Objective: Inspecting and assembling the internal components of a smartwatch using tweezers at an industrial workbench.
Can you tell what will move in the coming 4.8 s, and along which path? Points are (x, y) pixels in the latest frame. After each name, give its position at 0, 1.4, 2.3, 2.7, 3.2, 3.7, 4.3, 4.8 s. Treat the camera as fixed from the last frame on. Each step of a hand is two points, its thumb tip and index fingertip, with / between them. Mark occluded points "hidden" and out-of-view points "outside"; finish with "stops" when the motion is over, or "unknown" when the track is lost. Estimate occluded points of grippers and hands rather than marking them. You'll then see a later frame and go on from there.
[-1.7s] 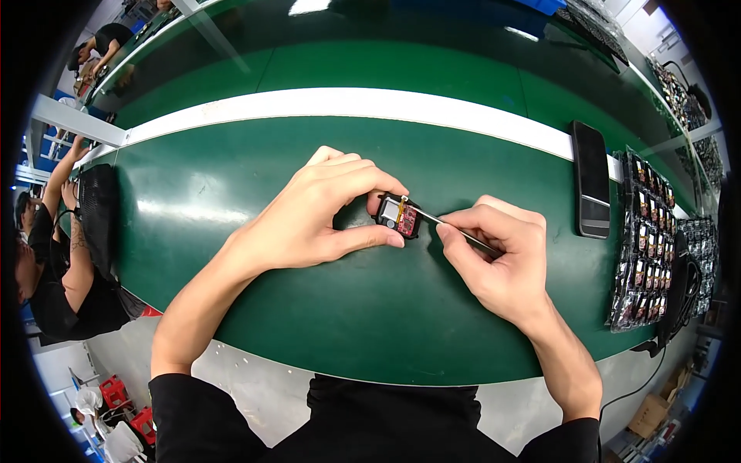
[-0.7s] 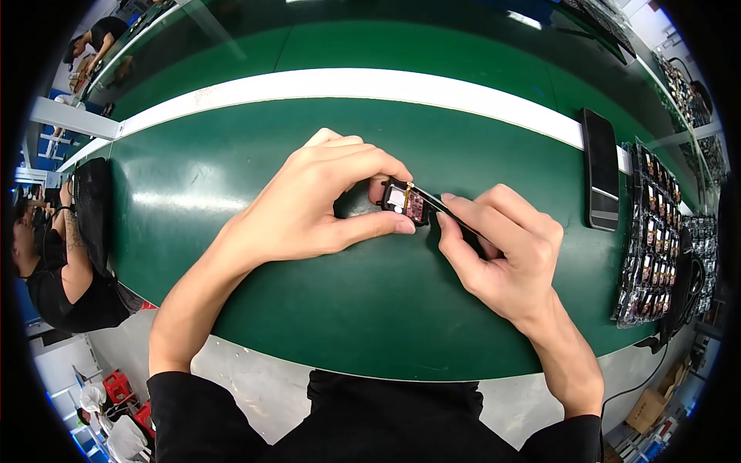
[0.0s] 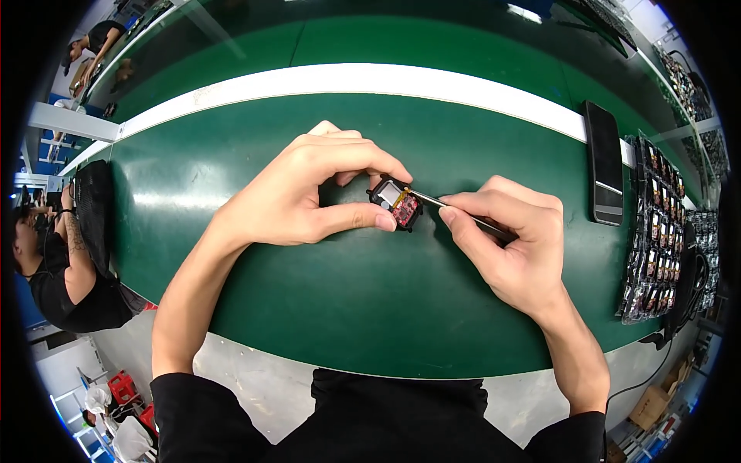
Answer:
open smartwatch with red circuit board: (397, 204) (403, 207) (636, 298) (644, 308) stops
metal tweezers: (461, 213) (450, 222) (633, 307) hidden hidden hidden (714, 313) (690, 324)
black plastic compartment tray: (703, 243) (703, 243) (703, 243) (703, 243) (703, 243) (703, 243) hidden (641, 207)
left hand: (381, 237)/(401, 184) (393, 241)/(410, 189) (350, 227)/(366, 190) (354, 213)/(369, 182) (352, 194)/(369, 173) (359, 173)/(365, 159) (350, 185)/(359, 167) (364, 201)/(372, 185)
right hand: (452, 213)/(450, 204) (433, 229)/(441, 193) (608, 296)/(634, 288) (624, 306)/(647, 303) (569, 407)/(562, 415) (677, 299)/(668, 317) unknown

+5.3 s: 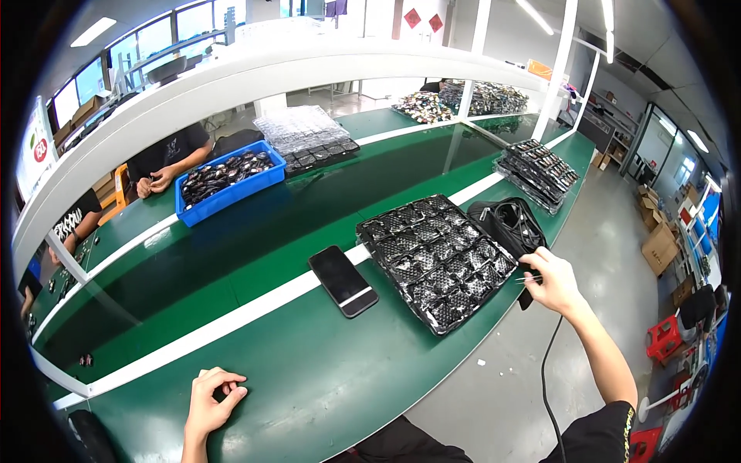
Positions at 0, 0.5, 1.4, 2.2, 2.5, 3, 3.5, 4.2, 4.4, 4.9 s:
metal tweezers: (529, 278) (492, 269) (417, 250) (289, 338) (294, 331) (287, 340) (282, 335) (275, 347) stops
open smartwatch with red circuit board: (89, 360) (89, 360) (89, 360) (89, 360) (94, 356) (100, 352) (252, 378) (267, 384) stops
left hand: (244, 393)/(241, 382) (250, 395)/(246, 385) (257, 393)/(252, 382) (236, 372)/(232, 368) (114, 343)/(96, 344) (111, 349)/(96, 341) (277, 391)/(265, 350) (276, 405)/(263, 375) (269, 409)/(252, 373) (451, 367)/(444, 300)
right hand: (529, 277)/(525, 261) (511, 404)/(519, 409) (394, 271)/(420, 235) (284, 350)/(281, 329) (286, 343)/(286, 331) (281, 349)/(282, 338) (280, 340)/(270, 331) (275, 350)/(268, 343) (269, 354)/(264, 349) (267, 350)/(265, 346)

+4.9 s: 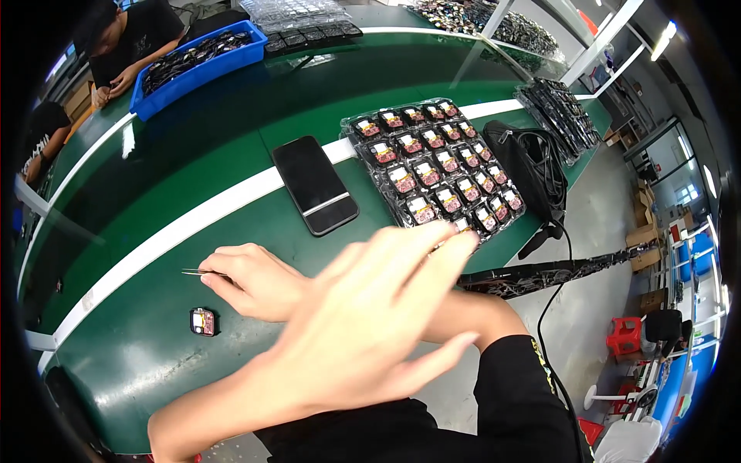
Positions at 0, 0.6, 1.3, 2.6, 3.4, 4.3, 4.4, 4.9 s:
metal tweezers: (208, 273) (198, 286) (201, 287) (234, 296) (232, 304) stops
black plastic compartment tray: (556, 273) (528, 155) (443, 174) (434, 171) stops
left hand: (445, 338)/(460, 244) (454, 186)/(430, 168) (422, 258)/(398, 199) (218, 345)/(201, 304) (216, 341)/(196, 301) (211, 351)/(197, 309) stops
right hand: (203, 279)/(202, 273) (204, 292)/(204, 285) (208, 293)/(209, 286) (228, 299)/(221, 295) (231, 309)/(223, 304) (229, 309)/(219, 303) (228, 311)/(220, 305) (232, 312)/(225, 310)

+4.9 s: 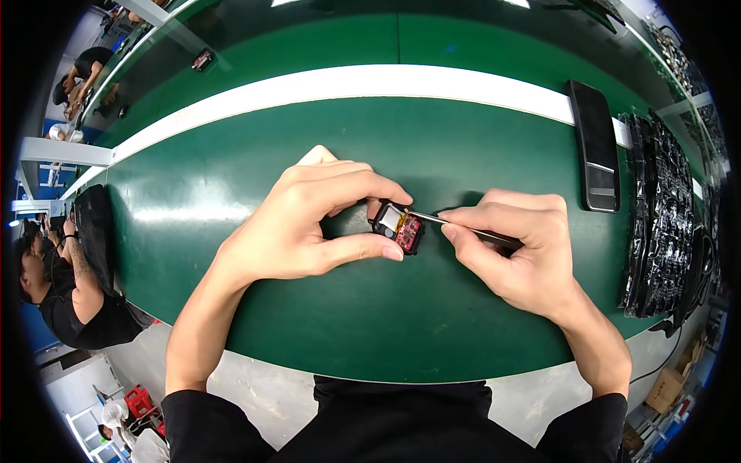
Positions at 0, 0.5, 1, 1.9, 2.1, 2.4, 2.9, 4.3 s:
metal tweezers: (463, 228) (464, 230) (475, 213) (552, 258) (686, 201) (676, 227) (680, 246) (479, 174)
open smartwatch with red circuit board: (398, 227) (398, 228) (401, 223) (558, 276) (697, 202) (678, 221) hidden (692, 238)
open smartwatch with red circuit board: (203, 59) (203, 59) (203, 59) (203, 59) (203, 59) (203, 59) (203, 59) (352, 218)
left hand: (390, 263)/(402, 202) (393, 260)/(401, 210) (394, 259)/(403, 200) (366, 252)/(388, 201) (366, 247)/(383, 204) (373, 243)/(387, 211) (331, 114)/(324, 78) (384, 233)/(395, 178)
right hand: (456, 229)/(449, 222) (454, 232)/(449, 222) (465, 216)/(463, 204) (513, 272)/(557, 223) (664, 209)/(682, 197) (668, 218)/(674, 223) (667, 247)/(667, 231) (475, 188)/(463, 160)

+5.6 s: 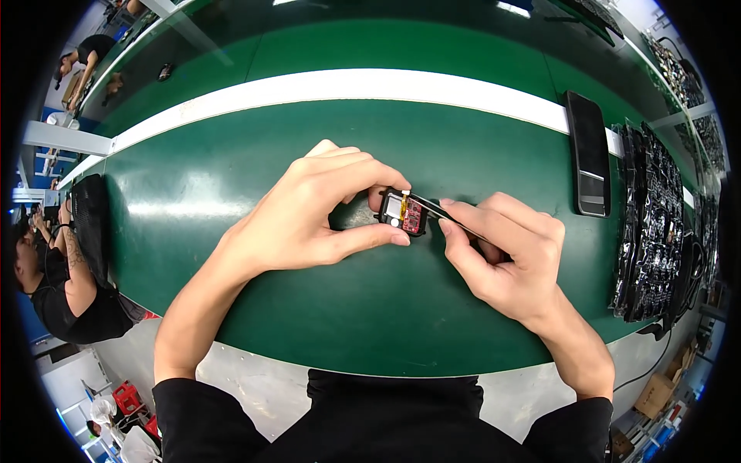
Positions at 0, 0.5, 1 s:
open smartwatch with red circuit board: (403, 213) (394, 214) (396, 227)
left hand: (394, 245)/(404, 191) (393, 243)/(408, 191) (379, 251)/(402, 198)

